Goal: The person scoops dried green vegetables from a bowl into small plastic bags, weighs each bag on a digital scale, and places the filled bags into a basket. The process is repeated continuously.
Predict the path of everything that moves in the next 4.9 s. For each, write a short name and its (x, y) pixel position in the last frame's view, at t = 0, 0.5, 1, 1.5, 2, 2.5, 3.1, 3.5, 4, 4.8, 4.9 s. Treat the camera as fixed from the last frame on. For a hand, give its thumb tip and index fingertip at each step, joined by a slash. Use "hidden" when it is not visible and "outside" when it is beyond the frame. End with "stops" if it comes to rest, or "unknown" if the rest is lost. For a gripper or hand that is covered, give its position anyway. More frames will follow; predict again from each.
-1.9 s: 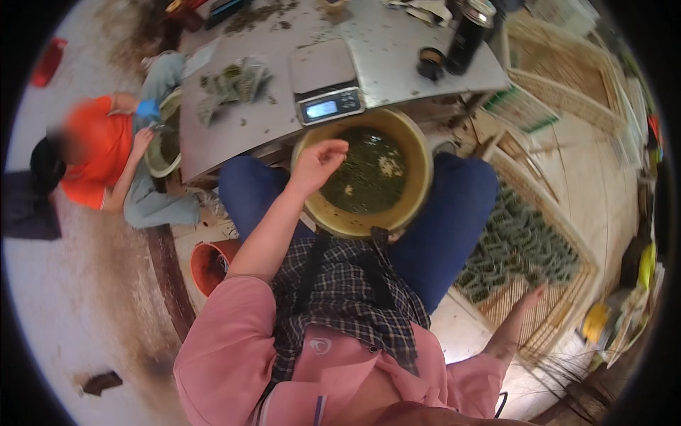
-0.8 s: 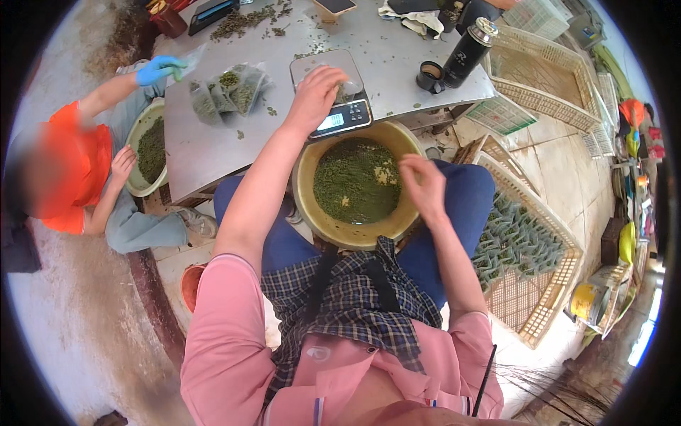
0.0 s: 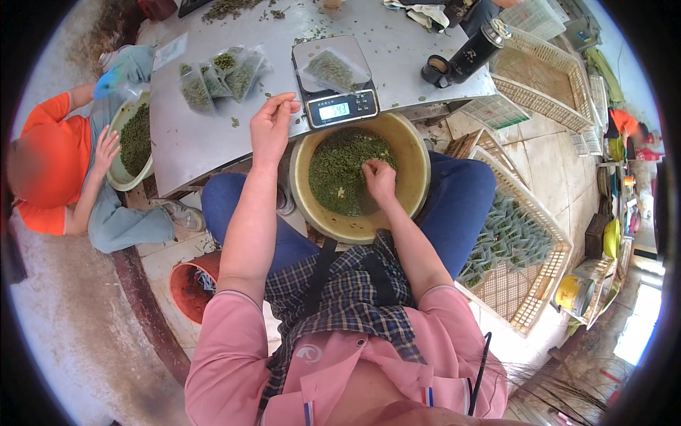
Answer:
small clear bag of dried greens: (331, 70) (331, 70) (331, 70) (331, 70) (329, 70) (327, 141) (500, 215) (524, 271) hidden hidden hidden
small clear bag of dried greens: hidden hidden hidden hidden hidden hidden hidden hidden (217, 81) (318, 57) (339, 73)
left hand: (286, 103)/(293, 96) (296, 106)/(303, 99) (299, 108)/(307, 103) (298, 107)/(302, 98) (298, 107)/(295, 92) (343, 149)/(333, 119) (420, 189)/(439, 160) (369, 172)/(373, 160) (252, 116)/(239, 105) (306, 52)/(311, 48) (326, 65)/(333, 60)
right hand: (362, 169)/(368, 160) (354, 99)/(358, 87) (365, 96)/(369, 89) (394, 128)/(403, 116) (348, 94)/(344, 84) (339, 164)/(343, 148) (509, 234)/(512, 230) (523, 274)/(519, 279) (518, 262)/(514, 266) (465, 158)/(453, 149) (414, 149)/(406, 141)

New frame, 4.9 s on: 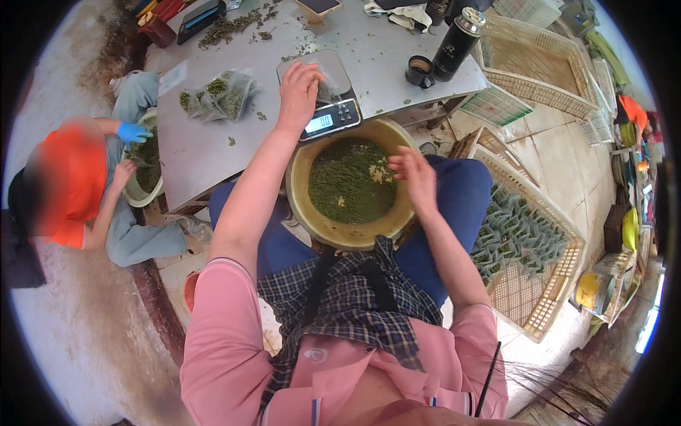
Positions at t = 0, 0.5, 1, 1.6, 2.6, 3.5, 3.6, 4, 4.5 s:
left hand: (315, 81)/(321, 75) (277, 135)/(284, 124) (339, 160)/(340, 149) (332, 154)/(332, 148) (334, 154)/(333, 155) (338, 164)/(339, 157) (336, 163)/(338, 155) (338, 162)/(341, 152) (325, 162)/(335, 155)
right hand: (406, 155)/(399, 148) (358, 188)/(367, 177) (346, 170)/(349, 162) (348, 154)/(348, 149) (357, 115)/(361, 105) (364, 129)/(365, 117) (358, 116)/(356, 106) (363, 95)/(365, 93) (385, 138)/(385, 128)

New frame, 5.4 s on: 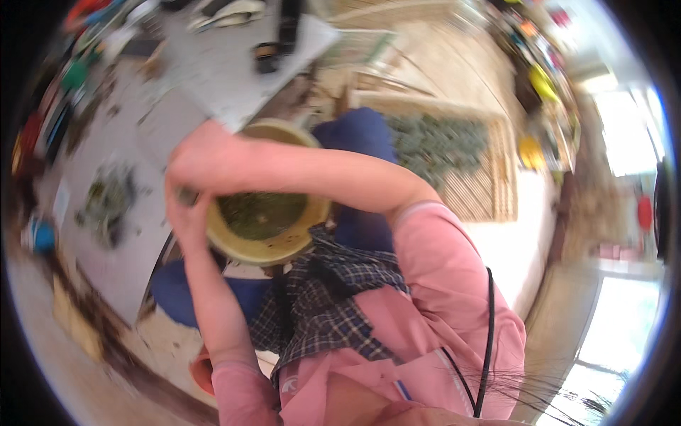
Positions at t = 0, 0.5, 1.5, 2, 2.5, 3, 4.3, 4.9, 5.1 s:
small clear bag of dried greens: (187, 195) (226, 200) (472, 160) hidden hidden hidden hidden hidden hidden
small clear bag of dried greens: hidden hidden hidden (98, 244) (103, 230) (191, 130) (178, 136) stops
left hand: (209, 184)/(178, 168) (250, 204)/(240, 191) (268, 186)/(263, 174) (182, 203)/(171, 194) (101, 242)/(98, 235) (179, 138)/(177, 123) (229, 190)/(229, 180) stops
right hand: (201, 178)/(197, 174) (272, 211)/(266, 193) (479, 162)/(476, 168) (483, 162)/(484, 171) (451, 117)/(446, 109) (274, 181)/(271, 173) (215, 130)/(212, 123) (215, 114)/(215, 115) (221, 113)/(220, 114)

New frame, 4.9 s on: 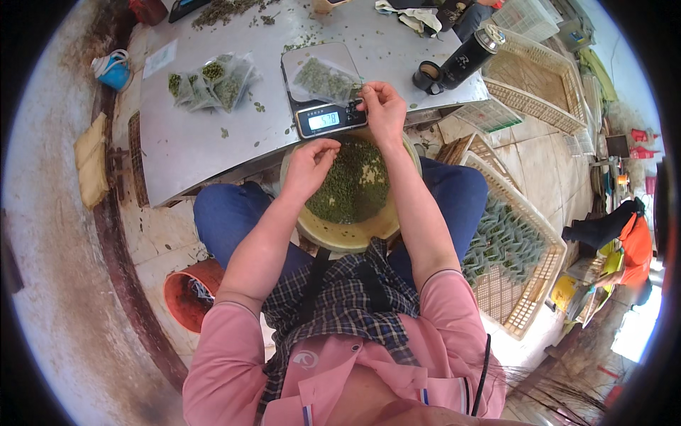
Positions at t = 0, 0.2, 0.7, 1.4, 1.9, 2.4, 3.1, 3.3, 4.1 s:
left hand: (332, 152)/(337, 145) (331, 151)/(336, 144) (332, 148)/(337, 143) (339, 152)/(343, 148) (334, 154)/(340, 144) (341, 165)/(337, 147) (294, 132)/(297, 122) (292, 132)/(296, 123) (298, 133)/(302, 125)
right hand: (365, 88)/(364, 88) (369, 90)/(367, 91) (399, 104)/(396, 103) (419, 112)/(428, 102) (352, 165)/(351, 157) (432, 135)/(438, 124) (359, 135)/(361, 135) (367, 194)/(372, 189) (365, 89)/(362, 86)

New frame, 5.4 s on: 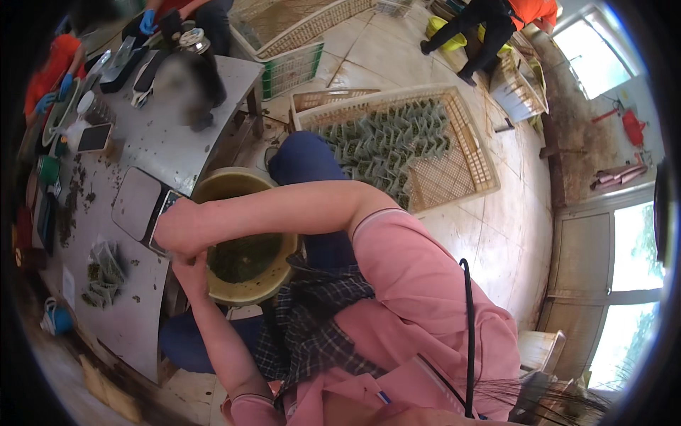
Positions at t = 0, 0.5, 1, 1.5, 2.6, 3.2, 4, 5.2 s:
small clear bag of dried greens: (187, 259) (212, 257) (419, 130) (449, 142) hidden hidden hidden hidden
small clear bag of dried greens: hidden hidden hidden hidden hidden (113, 234) (131, 223) (131, 223)
left hand: (203, 245)/(190, 236) (226, 243)/(211, 235) (258, 208)/(250, 184) (227, 244)/(224, 235) (109, 283)/(108, 283) (111, 240)/(109, 236) (165, 263)/(156, 257) (137, 258)/(133, 251)
right hand: (186, 249)/(180, 243) (236, 254)/(223, 239) (435, 143)/(433, 142) (453, 140)/(451, 145) outside (248, 261)/(244, 258) (254, 246)/(254, 243) (274, 240)/(277, 233)

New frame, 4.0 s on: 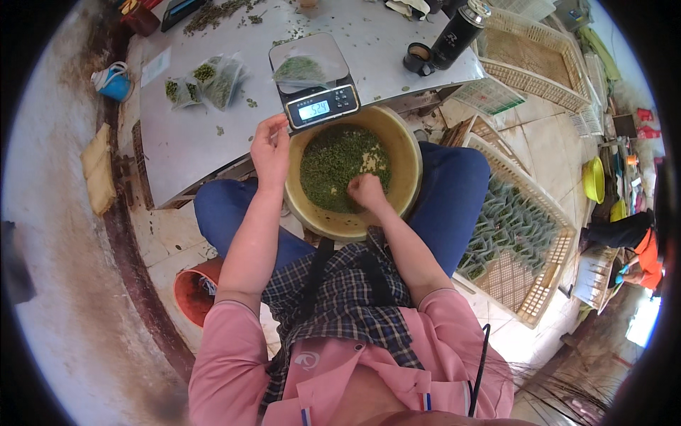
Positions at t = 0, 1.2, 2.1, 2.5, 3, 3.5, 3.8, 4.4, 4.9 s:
small clear bag of dried greens: (299, 71) (299, 71) (300, 73) (313, 113) (330, 166) (494, 221) (504, 272) hidden hidden
left hand: (285, 130)/(283, 118) (268, 102)/(270, 93) (286, 105)/(280, 90) (313, 121)/(301, 105) (333, 164)/(331, 147) (407, 192)/(422, 158) (352, 167)/(356, 152) (217, 102)/(210, 97) (198, 64)/(197, 59)
right hand: (351, 188)/(352, 186) (367, 199)/(373, 196) (334, 89)/(331, 82) (308, 126)/(306, 120) (352, 177)/(350, 171) (491, 239)/(497, 239) (505, 275)/(505, 278) (507, 252)/(512, 256) (505, 204)/(509, 197)

